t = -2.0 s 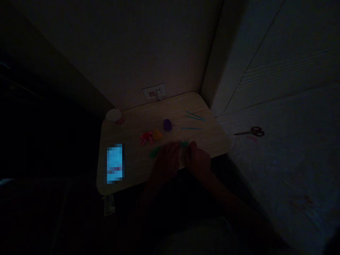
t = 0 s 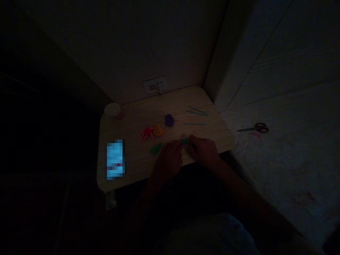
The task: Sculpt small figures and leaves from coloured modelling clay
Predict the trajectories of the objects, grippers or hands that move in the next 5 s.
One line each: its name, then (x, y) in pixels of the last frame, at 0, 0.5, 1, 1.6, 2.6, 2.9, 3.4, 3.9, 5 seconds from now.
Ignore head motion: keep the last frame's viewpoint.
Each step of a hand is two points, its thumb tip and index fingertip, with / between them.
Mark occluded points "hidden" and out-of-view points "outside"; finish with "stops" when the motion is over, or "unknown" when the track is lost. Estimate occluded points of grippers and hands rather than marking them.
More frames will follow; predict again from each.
right hand: (188, 144)/(189, 144) (190, 145)/(191, 145) (191, 144)/(191, 144) (189, 137)/(187, 142) (184, 135)/(184, 139) (182, 136)/(184, 139) (186, 138)/(187, 134) (193, 141)/(193, 139) (191, 148)/(187, 143)

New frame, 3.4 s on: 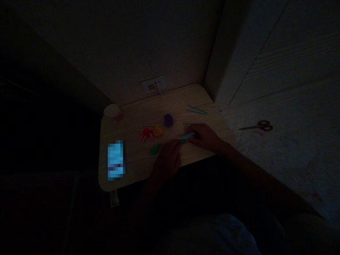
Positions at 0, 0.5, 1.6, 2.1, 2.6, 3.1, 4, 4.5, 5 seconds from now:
light blue plastic clay knife: (189, 136) (189, 139) (184, 141) (184, 140) (181, 139) (182, 128) (186, 123) (193, 123) (191, 123)
left hand: (179, 155)/(185, 143) (179, 155)/(185, 143) (179, 154)/(184, 143) (179, 154)/(185, 143) (179, 154)/(184, 142) (180, 155)/(185, 143) (179, 154)/(185, 143) (181, 153)/(186, 141) (184, 148)/(186, 135)
right hand: (186, 138)/(187, 134) (192, 140)/(193, 138) (191, 147)/(186, 142) (190, 147)/(187, 143) (187, 144)/(184, 139) (185, 141)/(181, 137) (189, 138)/(186, 136) (193, 139)/(191, 134) (193, 139)/(189, 136)

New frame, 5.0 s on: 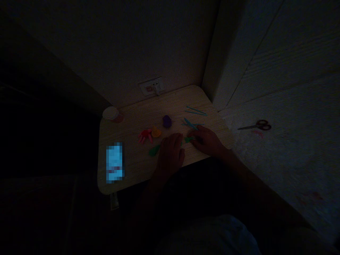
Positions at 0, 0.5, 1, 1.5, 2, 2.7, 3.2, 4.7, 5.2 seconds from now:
left hand: (183, 150)/(185, 136) (183, 150)/(186, 138) (182, 150)/(186, 140) (182, 150)/(186, 139) (182, 152)/(188, 140) (175, 149)/(178, 142) (176, 149)/(177, 144) (174, 157)/(177, 147) (174, 151)/(176, 148)
right hand: (191, 140)/(188, 137) (191, 140)/(188, 137) (190, 140)/(188, 138) (189, 141)/(188, 138) (194, 135)/(188, 132) (195, 140)/(187, 137) (188, 141)/(185, 138) (191, 141)/(187, 139) (185, 142)/(182, 138)

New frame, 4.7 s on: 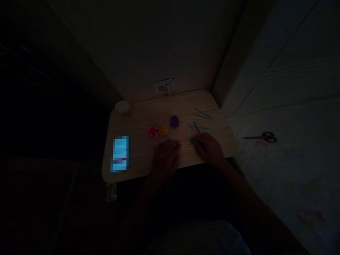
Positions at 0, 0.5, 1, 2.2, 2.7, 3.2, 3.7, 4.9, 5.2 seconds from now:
light blue plastic clay knife: (198, 130) (192, 129) (192, 130) (192, 140) (193, 140) (194, 138) (194, 133) (194, 130) (194, 130)
left hand: (178, 156)/(182, 146) (179, 150)/(181, 148) (179, 146)/(180, 144) (185, 151)/(192, 144) (186, 154)/(194, 144) (185, 153)/(190, 144) (184, 154)/(191, 143) (175, 148)/(177, 144) (176, 150)/(180, 144)
right hand: (196, 143)/(192, 140) (189, 143)/(187, 139) (189, 147)/(187, 141) (194, 150)/(189, 146) (195, 150)/(190, 147) (197, 149)/(188, 141) (198, 145)/(190, 138) (194, 142)/(189, 139) (196, 140)/(190, 138)

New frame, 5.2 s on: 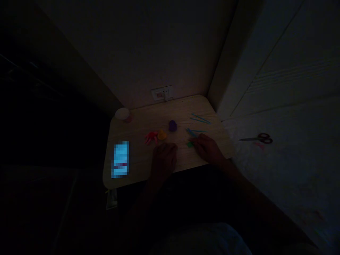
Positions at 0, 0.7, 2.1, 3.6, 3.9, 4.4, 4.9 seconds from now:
light blue plastic clay knife: (192, 134) (192, 134) (180, 143) stops
left hand: (175, 153)/(179, 148) (178, 150)/(179, 149) (176, 160)/(177, 148) stops
right hand: (194, 143)/(188, 141) (194, 143)/(189, 143) (176, 160)/(177, 148) (178, 154)/(176, 145) (178, 152)/(176, 147) (180, 151)/(177, 152) (182, 152)/(176, 151)

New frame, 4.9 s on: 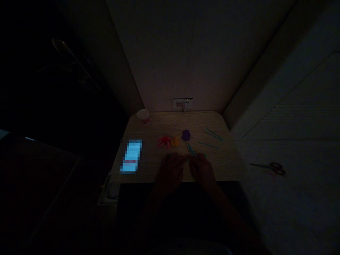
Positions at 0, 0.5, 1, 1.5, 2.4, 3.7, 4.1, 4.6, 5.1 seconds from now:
light blue plastic clay knife: (191, 150) (189, 153) (191, 154) (188, 154) (189, 153) (197, 150) (209, 149) (202, 145) (201, 146)
right hand: (191, 162)/(186, 160) (192, 164)/(185, 163) (192, 165)/(185, 161) (192, 165)/(183, 160) (191, 165)/(184, 160) (197, 162)/(190, 155) (205, 158)/(200, 151) (201, 157)/(197, 152) (202, 157)/(199, 153)

